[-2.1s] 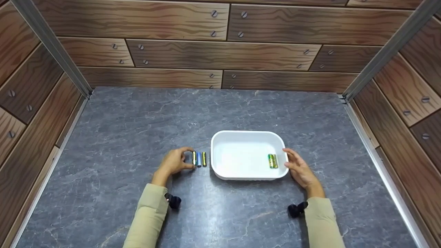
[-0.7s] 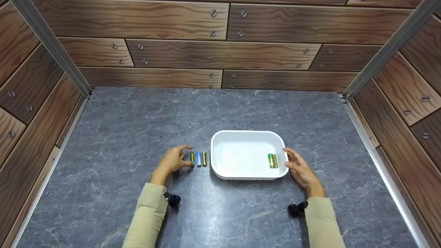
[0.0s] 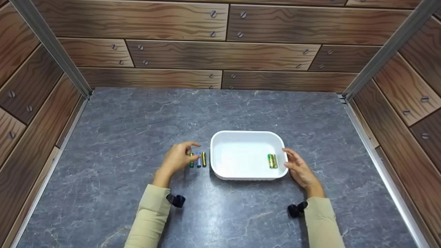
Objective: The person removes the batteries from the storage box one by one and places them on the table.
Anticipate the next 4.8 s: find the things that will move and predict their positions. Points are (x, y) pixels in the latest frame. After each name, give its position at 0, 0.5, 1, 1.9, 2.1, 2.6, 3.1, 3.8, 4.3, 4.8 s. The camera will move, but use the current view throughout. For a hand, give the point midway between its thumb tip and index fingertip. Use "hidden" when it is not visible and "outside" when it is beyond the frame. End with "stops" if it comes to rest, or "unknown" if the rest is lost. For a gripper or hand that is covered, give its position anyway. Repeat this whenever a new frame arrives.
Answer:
left hand: (208, 154) (221, 155) (236, 158) (257, 163) (260, 163) (265, 160) (269, 160) (274, 162) (277, 164) (274, 166)

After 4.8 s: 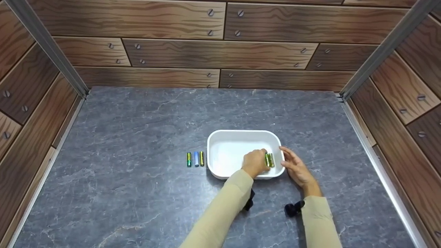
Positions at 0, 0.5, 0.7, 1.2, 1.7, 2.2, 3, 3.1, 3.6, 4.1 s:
green and yellow battery: (267, 160) (267, 161) (268, 159) (268, 156) (266, 153) (264, 152) (256, 154) (255, 154) (247, 156) (239, 154)
left hand: (272, 165) (272, 168) (273, 166) (274, 162) (273, 158) (270, 156) (263, 158) (262, 158) (255, 159) (246, 158)

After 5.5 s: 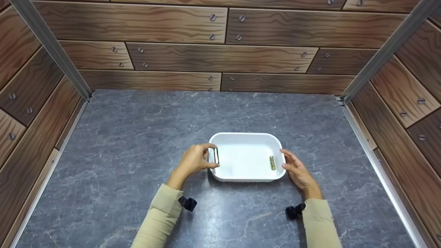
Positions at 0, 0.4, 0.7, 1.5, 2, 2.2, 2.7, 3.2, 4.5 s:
green and yellow battery: (216, 156) (210, 157) (202, 157) (192, 160) (186, 161) stops
left hand: (225, 159) (219, 160) (212, 161) (202, 163) (196, 164) (195, 164) (195, 164) (196, 162) (221, 154)

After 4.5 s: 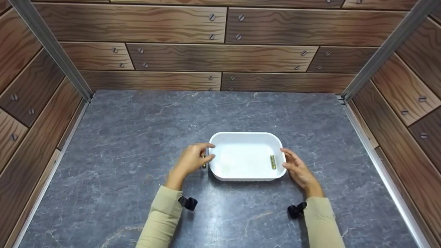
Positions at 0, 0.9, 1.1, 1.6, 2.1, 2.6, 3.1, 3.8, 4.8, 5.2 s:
left hand: (222, 154) (246, 159) (249, 159) (258, 160) (264, 161) (271, 164) (277, 166) (278, 165) (277, 168) (276, 169)

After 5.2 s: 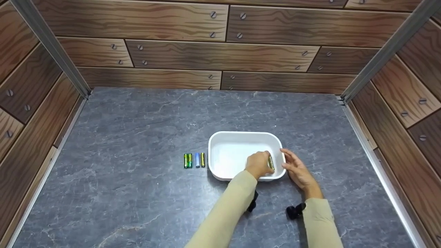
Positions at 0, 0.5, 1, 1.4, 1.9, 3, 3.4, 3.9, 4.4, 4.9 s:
olive and gold battery: (271, 163) (272, 162) (271, 158) (270, 157) (266, 155) (256, 154) (247, 156) (234, 152) (222, 151) (209, 153)
left hand: (275, 169) (277, 169) (276, 164) (275, 162) (273, 160) (263, 158) (255, 160) (242, 156) (230, 155) (218, 155)

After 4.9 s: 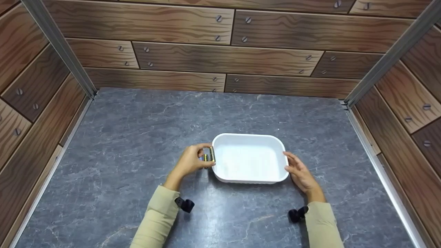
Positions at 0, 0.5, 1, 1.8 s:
olive and gold battery: (212, 154) (204, 156) (199, 159) (196, 161)
left hand: (221, 157) (213, 160) (208, 162) (206, 164)

